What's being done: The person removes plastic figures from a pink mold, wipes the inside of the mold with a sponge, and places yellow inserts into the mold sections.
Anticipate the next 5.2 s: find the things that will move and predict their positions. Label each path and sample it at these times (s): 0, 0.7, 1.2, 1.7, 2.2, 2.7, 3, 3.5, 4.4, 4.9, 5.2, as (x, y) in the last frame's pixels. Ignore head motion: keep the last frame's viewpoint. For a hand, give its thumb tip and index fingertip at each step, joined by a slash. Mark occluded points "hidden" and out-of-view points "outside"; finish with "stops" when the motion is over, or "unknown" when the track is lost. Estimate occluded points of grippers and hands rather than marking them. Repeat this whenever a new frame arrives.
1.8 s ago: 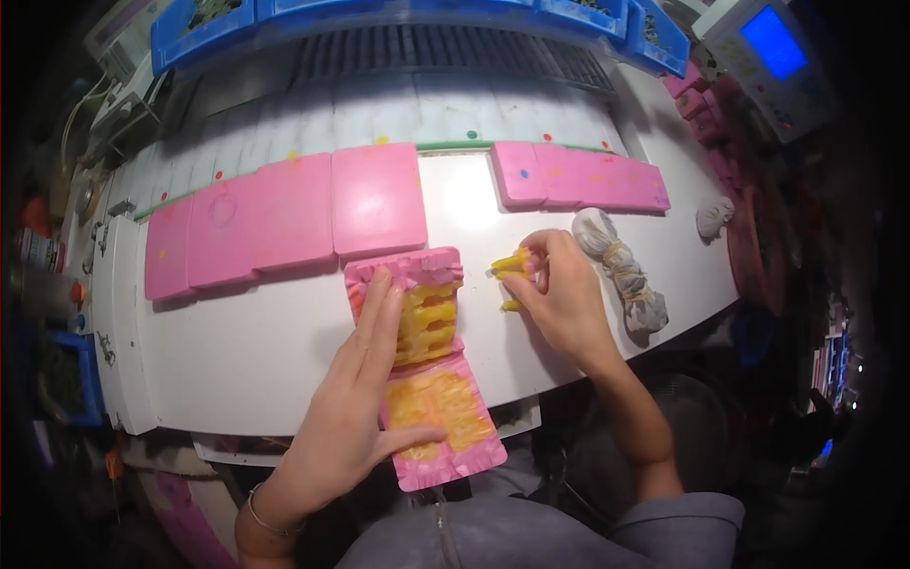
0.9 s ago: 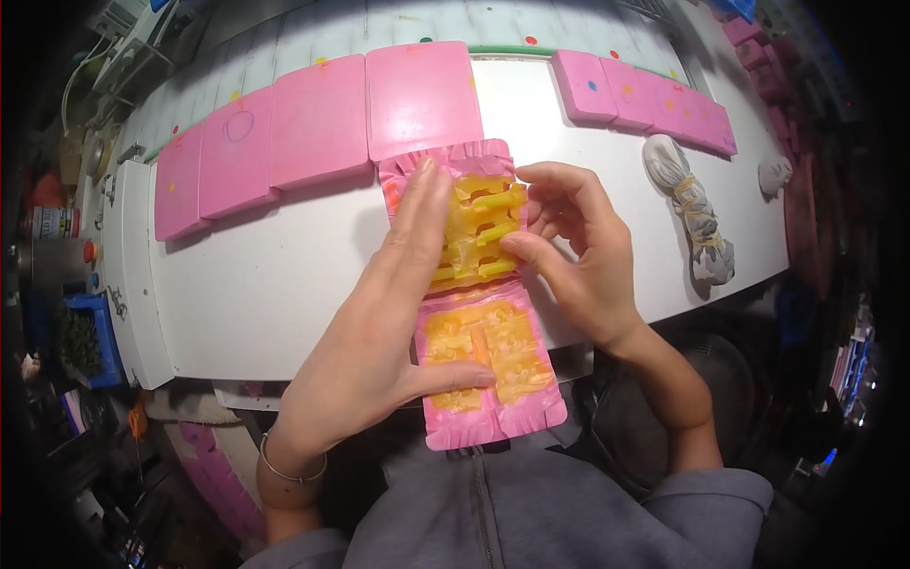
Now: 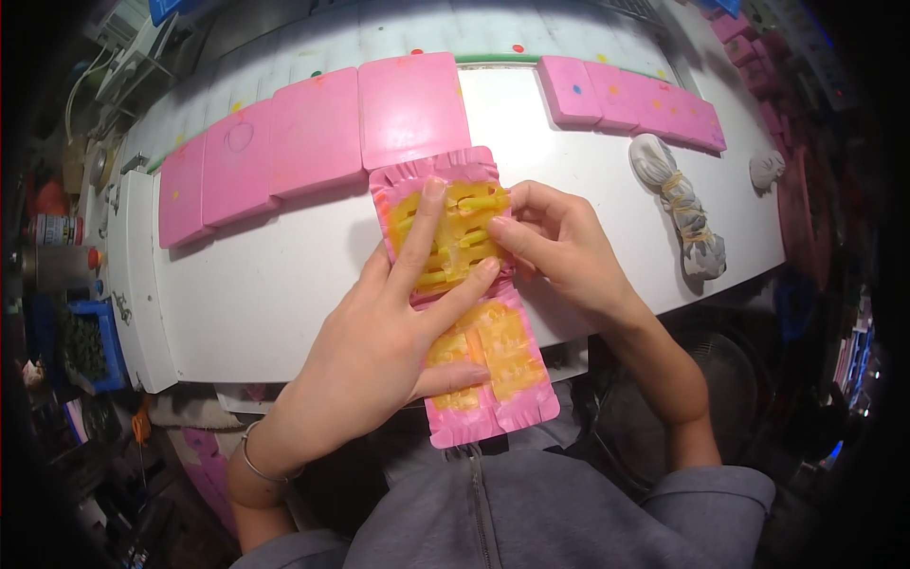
pink mold with yellow interior: (464, 296) (468, 310) (446, 330) (448, 331) (440, 336) (448, 335) (449, 338) (447, 340) (456, 346) (466, 349) (461, 342)
yellow pronged insert: (486, 228) (497, 250) (469, 281) (475, 284) (467, 282) (472, 293) (480, 295) (478, 299) (479, 306) (493, 309) (492, 308)
left hand: (476, 379)/(497, 273) (476, 393)/(504, 295) (436, 245)/(421, 234) (421, 221)/(431, 225) (465, 286)/(414, 202) (455, 319)/(398, 211) (458, 334)/(399, 193) (458, 338)/(397, 198) (460, 323)/(420, 211) (471, 325)/(426, 197) (418, 353)/(413, 273)
right hand: (491, 221)/(483, 218) (490, 231)/(483, 221) (461, 284)/(458, 239) (462, 265)/(464, 230) (458, 310)/(474, 204) (491, 329)/(473, 269) (487, 326)/(475, 269) (500, 331)/(484, 285) (504, 293)/(504, 286) (486, 341)/(483, 290) (483, 336)/(478, 267)

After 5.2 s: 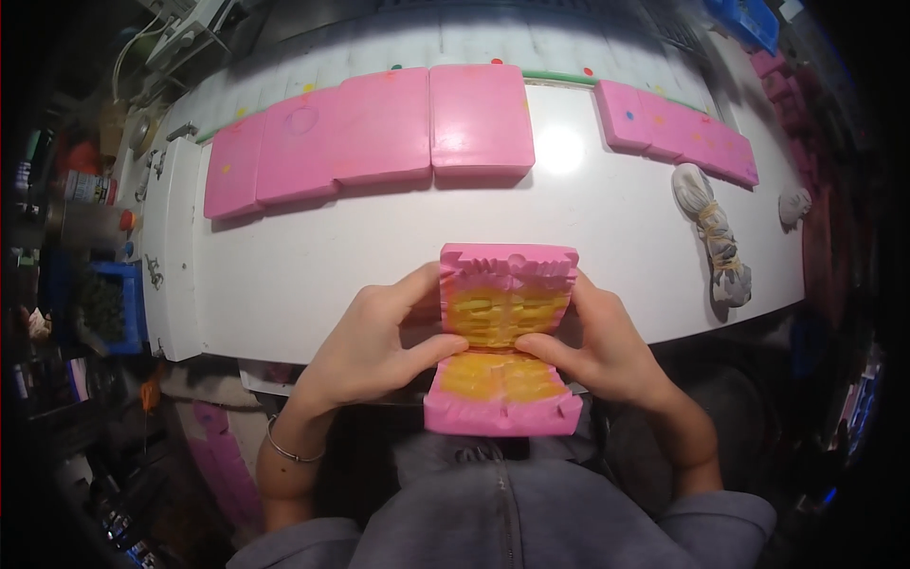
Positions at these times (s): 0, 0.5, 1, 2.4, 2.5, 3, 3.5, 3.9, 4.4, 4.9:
pink mold with yellow interior: (505, 343) (507, 346) (510, 345) (492, 275) (503, 278) (335, 195) (195, 84) (222, 66) (236, 24) (236, 24)
pink mold with purple interior: (481, 118) (481, 118) (481, 118) (481, 118) (481, 118) (481, 118) (481, 118) (483, 125) (482, 143) (518, 259)
left hand: (462, 350)/(465, 272) (485, 345)/(478, 281) (480, 320)/(480, 277) (491, 315)/(473, 244) (492, 328)/(482, 255) (286, 157)/(387, 153) (220, 84)/(198, 101) (239, 64)/(208, 74) (497, 204)/(462, 83) (523, 338)/(507, 180)
right hand: (525, 340)/(528, 273) (503, 343)/(519, 268) (521, 325)/(541, 254) (532, 313)/(541, 252) (527, 306)/(534, 243) (505, 173)/(508, 114) (514, 156)/(523, 98) (495, 195)/(503, 97) (473, 232)/(423, 134) (503, 313)/(504, 173)

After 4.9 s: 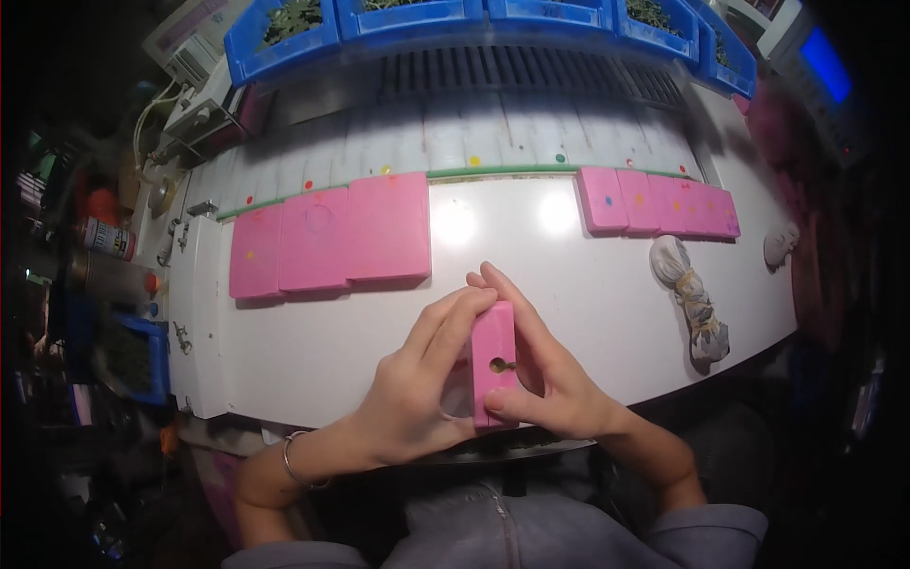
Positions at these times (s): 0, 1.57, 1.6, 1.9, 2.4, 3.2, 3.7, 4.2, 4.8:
pink mold with purple interior: (493, 363) (497, 347) (488, 346) (476, 327) (467, 364) (480, 353) (436, 290) stops
dark green molded figure cluster: hidden (512, 346) (508, 341) (477, 322) (461, 345) (467, 345) (494, 335) (477, 381) (523, 430)
yellow and purple pronged insert: hidden hidden hidden hidden hidden hidden (439, 350) (530, 341) (566, 376)
left hand: (507, 413)/(489, 291) (488, 353)/(469, 339) (486, 348)/(467, 332) (455, 337)/(433, 306) (428, 328)/(431, 321) (450, 303)/(451, 321) (339, 254)/(335, 228) (516, 399)/(530, 373) (549, 443)/(552, 427)
right hand: (485, 399)/(490, 274) (506, 367)/(517, 352) (508, 371)/(520, 356) (567, 445)/(564, 434) (506, 373)/(460, 337) (502, 356)/(490, 332) (529, 326)/(539, 305) (485, 353)/(512, 323) (564, 325)/(560, 373)

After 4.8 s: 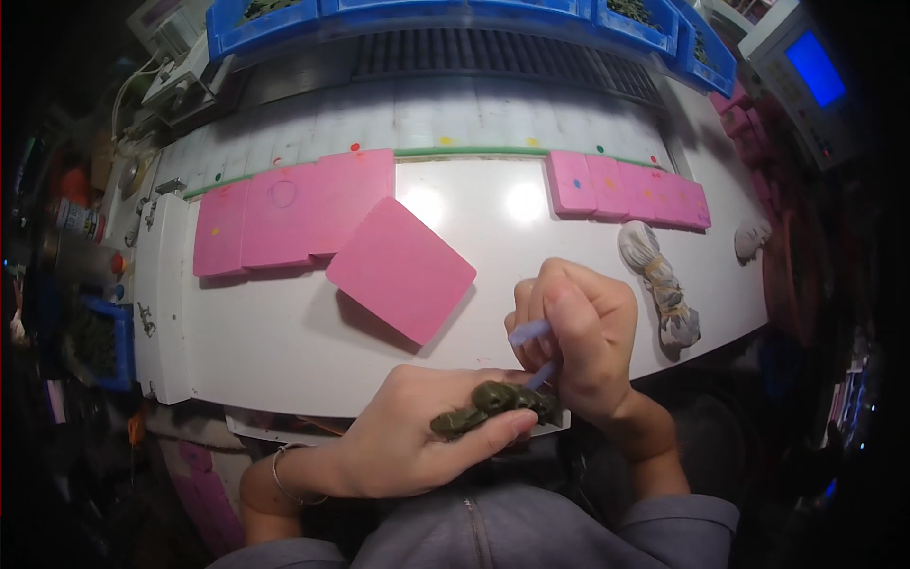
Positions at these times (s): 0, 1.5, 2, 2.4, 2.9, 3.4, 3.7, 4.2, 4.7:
pink mold with purple interior: (401, 270) (401, 270) (401, 270) (401, 270) (401, 270) (401, 270) (407, 268) (436, 300) (468, 328)
dark green molded figure cluster: (491, 407) (502, 398) (510, 416) (480, 433) (499, 366) (501, 349) (748, 246) hidden hidden
yellow and purple pronged insert: (535, 349) (580, 291) stops
yellow and purple pronged insert: hidden (532, 350) (533, 383) (567, 304) (543, 306) stops
left hand: (519, 421)/(521, 405) (542, 410)/(537, 383) (541, 427)/(536, 417) (499, 441)/(510, 422) (486, 383)/(480, 311) (466, 364)/(438, 290) (401, 300)/(340, 220) (395, 346)/(395, 321) (455, 396)/(435, 288)
right hand: (532, 293)/(528, 345) (470, 344)/(515, 351) (521, 282)/(529, 350) (567, 216)/(571, 279) (519, 363)/(514, 346) (546, 352)/(549, 334) (762, 264)/(761, 258) (798, 283)/(804, 272) (666, 299)/(670, 247)

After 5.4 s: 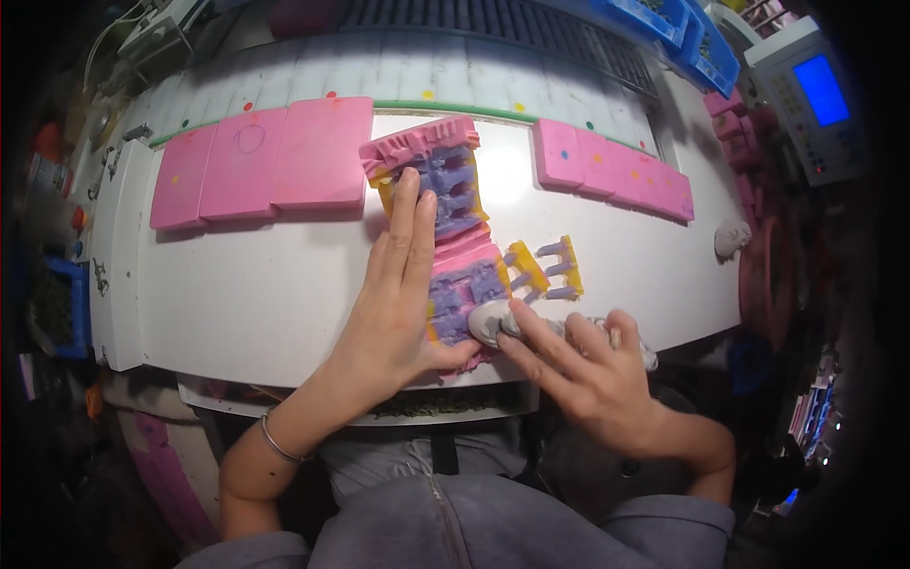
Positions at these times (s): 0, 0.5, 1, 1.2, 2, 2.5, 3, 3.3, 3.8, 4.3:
pink mold with purple interior: (444, 249) (444, 250) (447, 251) (442, 251) (453, 254) (452, 249) (455, 247) (453, 242) (466, 248) (478, 248)
yellow and purple pronged insert: (563, 267) (563, 267) (563, 267) (563, 267) hidden hidden hidden hidden hidden (566, 246)
tied white cloth dabber: (555, 334) (536, 312) (522, 277) (501, 311) (509, 202) (504, 172) (491, 179) (471, 178) (586, 175) (647, 268)
left hand: (464, 339)/(432, 192) (466, 341)/(436, 192) (461, 358)/(423, 200) (453, 360)/(411, 192) (462, 364)/(414, 185) (471, 347)/(394, 172) (473, 337)/(375, 164) (467, 323)/(379, 151) (465, 339)/(412, 164) (468, 355)/(425, 170)
right hand: (551, 368)/(518, 332) (550, 346)/(506, 304) (535, 326)/(492, 274) (506, 346)/(460, 299) (532, 252)/(484, 191) (510, 215)/(463, 163) (502, 217)/(431, 172) (493, 215)/(426, 170) (592, 218)/(559, 157) (556, 265)/(570, 226)

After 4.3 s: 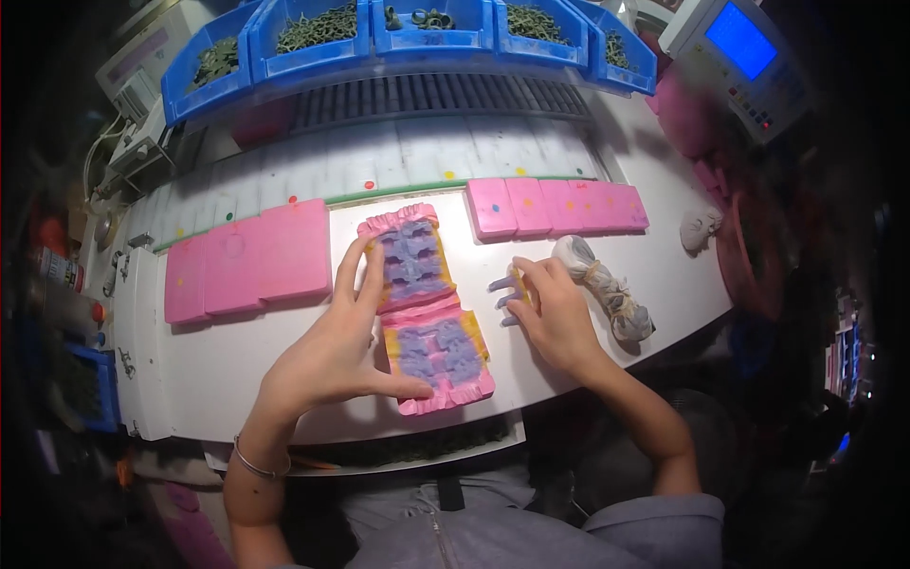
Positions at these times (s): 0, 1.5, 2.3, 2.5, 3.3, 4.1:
pink mold with purple interior: (422, 309) (408, 371) (408, 374) (406, 376) (409, 382) (401, 390)
yellow and purple pronged insert: (518, 287) (404, 312) (405, 313) (399, 314) (402, 325) (397, 351)
left hand: (433, 398)/(374, 251) (436, 472)/(410, 338) (431, 468)/(422, 355) (430, 473)/(421, 363) (425, 456)/(400, 343) (381, 339)/(359, 304)
right hand: (514, 306)/(519, 268) (435, 326)/(437, 310) (419, 323)/(428, 323) (417, 317)/(420, 319) (413, 318)/(418, 309) (432, 343)/(411, 323)

